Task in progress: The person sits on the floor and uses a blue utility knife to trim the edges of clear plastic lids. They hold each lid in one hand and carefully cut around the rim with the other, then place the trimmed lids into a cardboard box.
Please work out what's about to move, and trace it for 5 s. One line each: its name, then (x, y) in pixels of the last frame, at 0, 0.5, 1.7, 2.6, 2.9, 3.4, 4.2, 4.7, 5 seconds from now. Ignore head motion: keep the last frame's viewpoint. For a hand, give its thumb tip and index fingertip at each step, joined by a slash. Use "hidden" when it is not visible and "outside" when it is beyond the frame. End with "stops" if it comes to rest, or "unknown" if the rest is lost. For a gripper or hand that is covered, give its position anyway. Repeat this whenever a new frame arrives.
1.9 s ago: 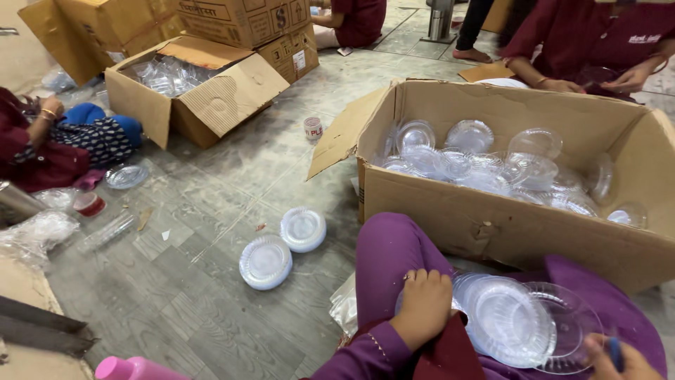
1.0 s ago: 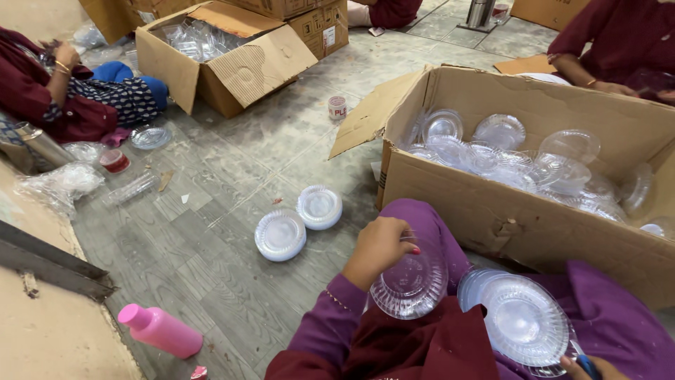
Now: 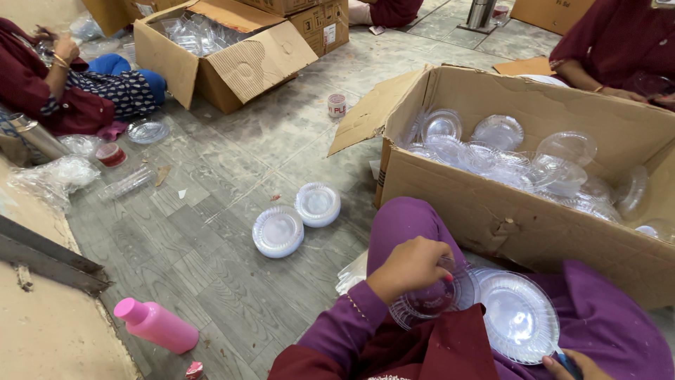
blue utility knife: (565, 362) (573, 358) (603, 355) (612, 342) outside (656, 359) (646, 362) (650, 358) (615, 350)
clear plastic lid: (432, 285) (415, 282) (425, 293) (538, 364) (550, 362) (559, 299) (565, 302) (573, 321) (542, 326)
left hand: (448, 274)/(448, 262) (432, 258)/(427, 249) (441, 249)/(441, 248) (535, 333)/(546, 318) (517, 325)/(534, 307) (531, 299)/(544, 288) (515, 275)/(516, 266) (484, 331)/(477, 284) (459, 308)/(455, 284)
right hand: (521, 338)/(538, 336) (540, 343)/(567, 335) (582, 344)/(631, 339) (618, 344)/(604, 330) (613, 345)/(617, 327) (613, 330)/(634, 315) (600, 339)/(603, 332) (618, 332)/(616, 329) (591, 332)/(609, 325)

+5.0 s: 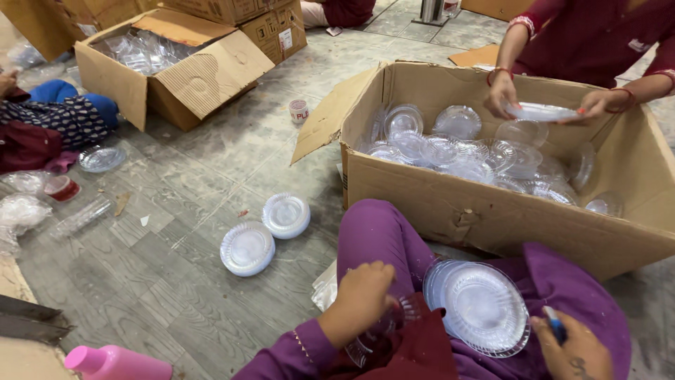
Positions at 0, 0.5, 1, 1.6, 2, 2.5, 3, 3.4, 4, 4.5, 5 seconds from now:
blue utility knife: (555, 325) (487, 326) (517, 336) (556, 344) (558, 347) (557, 343) (554, 347) (524, 342) (493, 323) (474, 276) (500, 290)
clear plastic lid: (382, 325) (415, 300) (441, 316) (477, 335) (479, 340) (476, 342) (467, 327) (475, 307) hidden hidden hidden
clear plastic lid: hidden hidden hidden hidden hidden hidden hidden (385, 280) (381, 246) (413, 218) (426, 250)
left hand: (395, 304)/(388, 279) (408, 270)/(401, 265) (408, 276)/(428, 262) (444, 322)/(446, 278) (446, 328)/(453, 288) (451, 324)/(458, 309) (449, 309)/(456, 301) (387, 261)/(387, 256) (358, 226)/(363, 214) (367, 214)/(369, 195) (394, 241)/(392, 221)
right hand: (530, 310)/(549, 300) (464, 323)/(462, 301) (488, 316)/(487, 314) (530, 319)/(524, 326) (534, 324)/(527, 331) (537, 328)/(528, 335) (528, 344)/(523, 336) (501, 335)/(494, 329) (486, 325)/(476, 308) (476, 284)/(470, 265) (473, 280)/(469, 267)

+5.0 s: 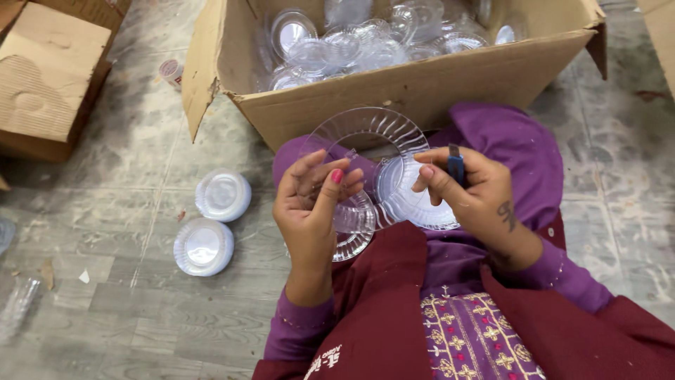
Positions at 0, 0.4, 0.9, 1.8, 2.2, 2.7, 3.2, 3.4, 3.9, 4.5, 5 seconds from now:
blue utility knife: (456, 167) (501, 159) (516, 148) (492, 156) (496, 155) (497, 156) (497, 155) (494, 157) (445, 184) (485, 172) (530, 148)
clear plastic lid: (369, 164) (394, 148) (410, 139) (447, 183) (445, 183) (444, 183) (444, 183) (442, 183) hidden hidden hidden
clear plastic lid: (340, 222) (340, 222) (340, 222) (342, 219) (344, 219) (344, 223) (343, 227) (343, 229) (369, 171) (390, 169) (453, 149)
left hand: (332, 172)/(321, 151) (307, 174)/(329, 155) (332, 171)/(340, 159) (368, 235)/(352, 174) (362, 233)/(354, 180) (379, 233)/(368, 188) (372, 225)/(364, 192) (358, 196)/(359, 183) (333, 169)/(325, 156) (339, 179)/(340, 161) (347, 163)/(337, 149)
right hand: (427, 170)/(419, 158) (460, 152)/(455, 144) (478, 140)/(473, 135) (480, 174)/(491, 156) (476, 170)/(494, 151) (475, 171)/(490, 157) (475, 172)/(491, 153) (470, 171)/(481, 154) (420, 200)/(412, 172) (469, 170)/(446, 163) (502, 151)/(503, 140)

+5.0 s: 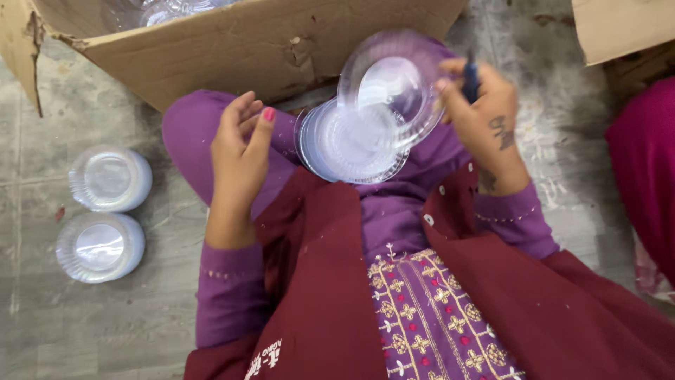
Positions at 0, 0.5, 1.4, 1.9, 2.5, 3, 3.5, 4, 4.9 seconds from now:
blue utility knife: (470, 80) (388, 110) (383, 56) (362, 64) (364, 82) (374, 91) (516, 64) (469, 144) (469, 144)
stack of clear plastic lids: (353, 141) (353, 149) (354, 105) (345, 107) (349, 127) (349, 136) (337, 114) (316, 123) (258, 182)
left hand: (270, 120)/(254, 103) (347, 146)/(317, 104) (352, 111)/(319, 69) (344, 113)/(326, 78) (348, 137)/(326, 91) (345, 159)/(319, 116) (315, 137)/(312, 104) (296, 151)/(295, 122) (267, 210)/(214, 162)
right hand: (443, 87)/(443, 74) (373, 133)/(386, 111) (375, 95)/(383, 92) (352, 102)/(360, 83) (351, 118)/(364, 100) (363, 140)/(367, 105) (514, 91)/(529, 75) (504, 112)/(517, 91) (312, 177)/(286, 134)

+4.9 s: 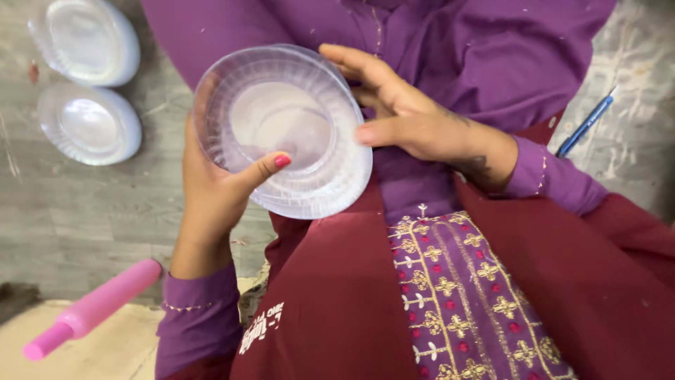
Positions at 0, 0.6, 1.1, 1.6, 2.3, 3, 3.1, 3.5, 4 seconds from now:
stack of clear plastic lids: (283, 131) (267, 149) (272, 152) (296, 146) (282, 140) (292, 135) (291, 135) (295, 136) (301, 132)
clear plastic lid: hidden (309, 131) (307, 148) (399, 63) hidden hidden hidden hidden hidden
clear plastic lid: hidden hidden hidden hidden (418, 49) (390, 65) (390, 65) hidden hidden
clear plastic lid: hidden hidden hidden hidden hidden hidden hidden (406, 59) (390, 60)
left hand: (290, 159)/(223, 79) (274, 172)/(260, 85) (241, 159)/(282, 96) (290, 143)/(288, 90) (285, 146)/(295, 86) (312, 148)/(296, 75) (312, 146)/(298, 73) (288, 126)/(292, 76) (305, 123)/(255, 39)
right hand: (355, 138)/(325, 50) (332, 95)/(335, 65) (356, 149)/(346, 109) (439, 8)/outside outside (437, 15)/(448, 11) (371, 81)/(372, 57) (462, 3)/outside (367, 82)/(372, 75)

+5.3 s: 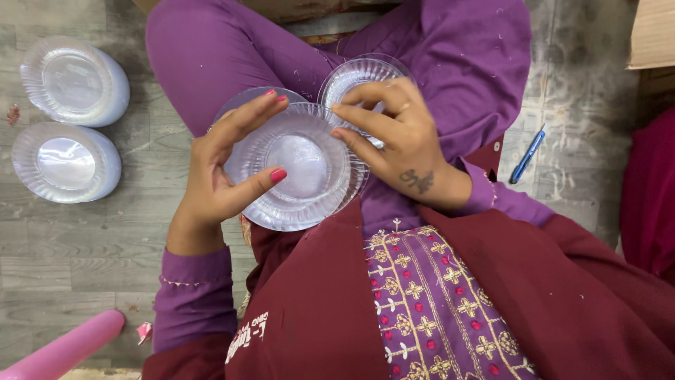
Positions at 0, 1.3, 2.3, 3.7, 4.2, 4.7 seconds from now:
stack of clear plastic lids: (287, 160) (290, 157) (291, 157) (301, 147) stops
clear plastic lid: hidden (337, 134) (368, 98) hidden hidden hidden
left hand: (286, 175)/(272, 95) (281, 130)/(251, 81) (288, 139)/(270, 80) (294, 137)/(265, 72) (291, 132)/(279, 95) (292, 128)/(272, 87)
right hand: (337, 135)/(340, 110) (369, 85)/(370, 80) (425, 54)/(436, 51) (353, 124)/(350, 105) (358, 97)/(361, 70) (441, 29)/(439, 28)

